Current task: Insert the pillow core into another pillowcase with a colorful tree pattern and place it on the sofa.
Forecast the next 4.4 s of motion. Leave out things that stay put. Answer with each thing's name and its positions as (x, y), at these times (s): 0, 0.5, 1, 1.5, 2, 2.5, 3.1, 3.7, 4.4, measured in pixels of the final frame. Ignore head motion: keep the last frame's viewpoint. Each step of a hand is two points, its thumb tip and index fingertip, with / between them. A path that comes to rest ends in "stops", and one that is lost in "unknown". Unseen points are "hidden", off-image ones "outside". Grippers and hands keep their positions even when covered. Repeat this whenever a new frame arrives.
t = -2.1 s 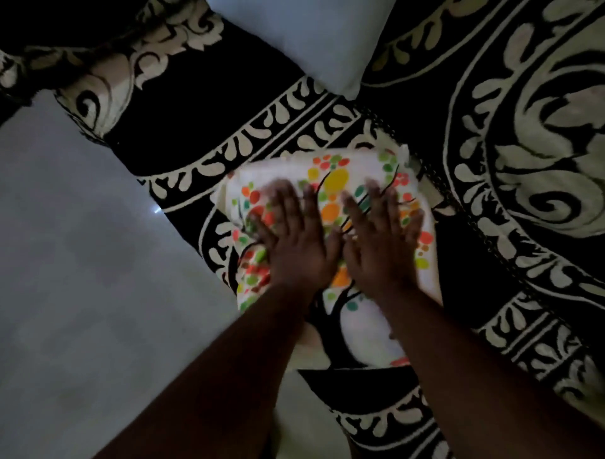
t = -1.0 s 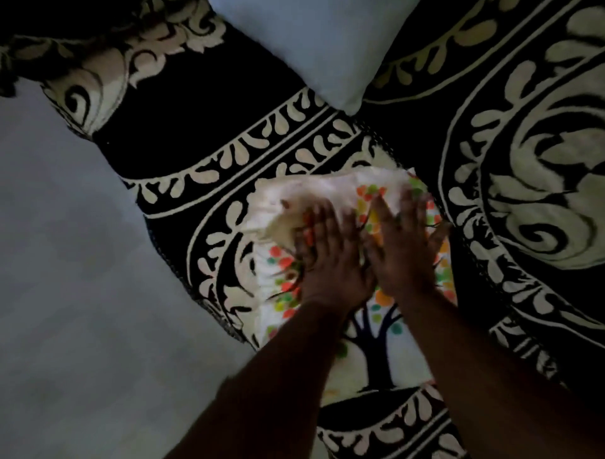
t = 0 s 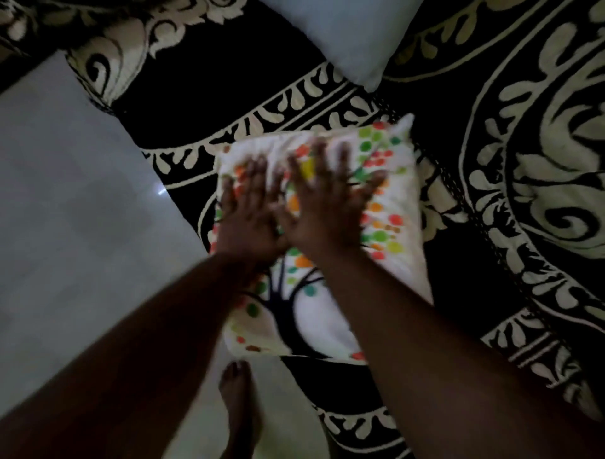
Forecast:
pillow with colorful dotted tree pattern: (317, 238) (340, 249) (348, 261) (331, 221) (341, 191) (365, 190) (379, 188) (366, 158) (375, 319)
left hand: (298, 223)/(272, 172) (346, 231)/(326, 165) (348, 281)/(313, 234) (301, 224)/(271, 186) (312, 185)/(291, 146) (351, 209)/(322, 163) (369, 227)/(341, 183) (351, 177)/(320, 126) (337, 350)/(292, 275)
right hand: (275, 206)/(296, 157) (330, 207)/(341, 166) (357, 282)/(388, 236) (307, 224)/(345, 177) (313, 182)/(356, 136) (350, 211)/(390, 162) (370, 228)/(407, 174) (358, 172)/(399, 122) (403, 363)/(469, 331)

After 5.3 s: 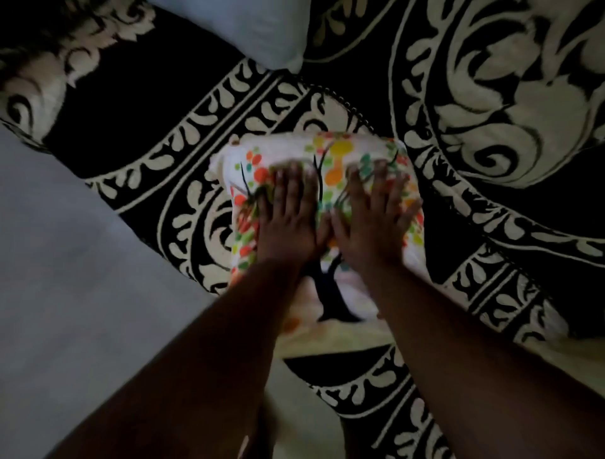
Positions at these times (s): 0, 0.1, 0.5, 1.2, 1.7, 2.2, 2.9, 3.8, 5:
pillow with colorful dotted tree pattern: (324, 238) (325, 236) (315, 235) (316, 247) (333, 262) (346, 261) (592, 135) outside hidden
left hand: (327, 212)/(306, 170) (328, 211)/(306, 170) (310, 217)/(289, 177) (234, 230)/(190, 214) (280, 346)/(233, 312) (300, 250)/(263, 229) (559, 41)/outside outside unknown
right hand: (333, 210)/(357, 170) (335, 209)/(359, 167) (313, 212)/(334, 168) (400, 233)/(448, 204) (412, 340)/(444, 330) (406, 232)/(440, 219) outside outside unknown

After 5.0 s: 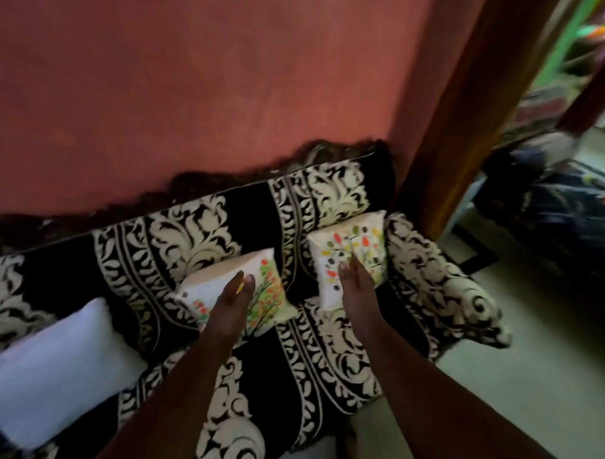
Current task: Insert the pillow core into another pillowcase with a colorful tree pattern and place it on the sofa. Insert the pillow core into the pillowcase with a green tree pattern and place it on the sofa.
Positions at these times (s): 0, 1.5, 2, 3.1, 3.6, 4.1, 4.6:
left hand: (253, 279)/(248, 271) outside outside outside outside outside outside
right hand: (340, 263)/(350, 256) outside outside outside outside outside outside

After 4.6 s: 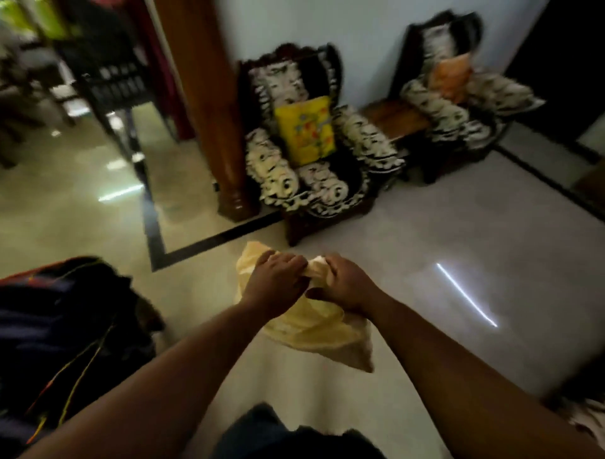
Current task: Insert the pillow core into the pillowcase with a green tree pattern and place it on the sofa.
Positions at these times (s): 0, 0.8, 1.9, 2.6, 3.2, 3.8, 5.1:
cream pillowcase with green tree pattern: (307, 312) (549, 233) outside outside outside outside outside
left hand: (307, 280)/(302, 271) (596, 200)/outside outside outside outside outside outside
right hand: (305, 291)/(317, 267) outside outside outside outside outside outside

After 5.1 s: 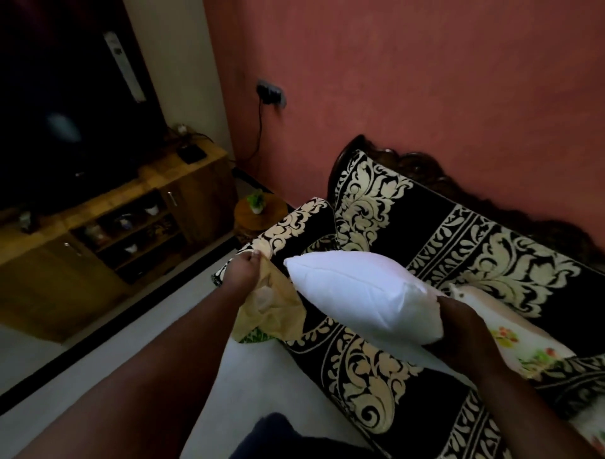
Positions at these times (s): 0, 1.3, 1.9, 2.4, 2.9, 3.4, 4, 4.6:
white pillow core: (369, 298) (325, 411) (339, 364) (308, 350) (328, 338) (340, 341) (333, 348) (333, 353)
cream pillowcase with green tree pattern: (268, 303) (231, 333) (275, 276) (314, 234) (352, 214) (352, 239) (266, 262) (304, 237)
left hand: (257, 250)/(260, 259) (287, 330)/(291, 316) (381, 307)/(362, 246) (408, 317)/(397, 300) (292, 282)/(289, 242) (340, 338)/(314, 308) (301, 264)/(303, 274) (362, 272)/(361, 256)
right hand: (420, 338)/(425, 311) (294, 375)/(296, 330) (338, 313)/(337, 288) (339, 313)/(355, 291) (411, 286)/(410, 275) (418, 270)/(412, 265) (358, 333)/(362, 278) (332, 308)/(337, 278)

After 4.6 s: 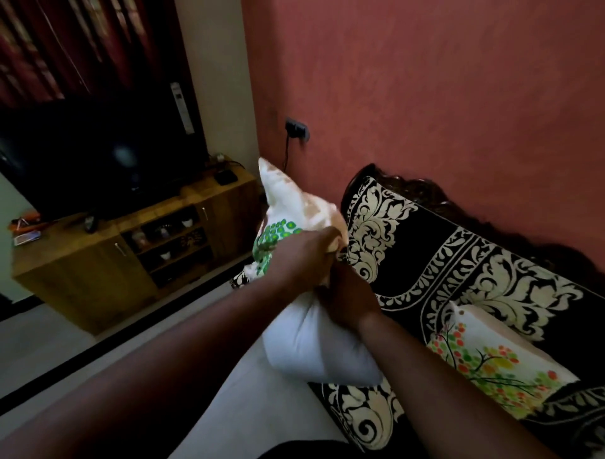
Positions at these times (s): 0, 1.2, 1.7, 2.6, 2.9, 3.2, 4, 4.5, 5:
white pillow core: (317, 326) (328, 289) (319, 273) (346, 270) (324, 270) (310, 293) (313, 315) (289, 322) (260, 336)
cream pillowcase with green tree pattern: (295, 222) (336, 182) (270, 185) (295, 234) (265, 246) (239, 278) (260, 249) (249, 239) (261, 240)
left hand: (335, 248)/(336, 237) (331, 245)/(316, 196) (275, 204)/(270, 208) (270, 281)/(274, 278) (247, 257)/(253, 261) (263, 237)/(259, 250) (256, 271)/(254, 270) (251, 252)/(251, 266) (290, 260)/(272, 272)
right hand: (314, 282)/(322, 261) (346, 233)/(350, 217) (362, 261)/(361, 234) (381, 250)/(391, 255) (373, 247)/(385, 246) (335, 310)/(373, 248) (333, 292)/(349, 266) (319, 276)/(327, 274) (287, 269)/(285, 275)

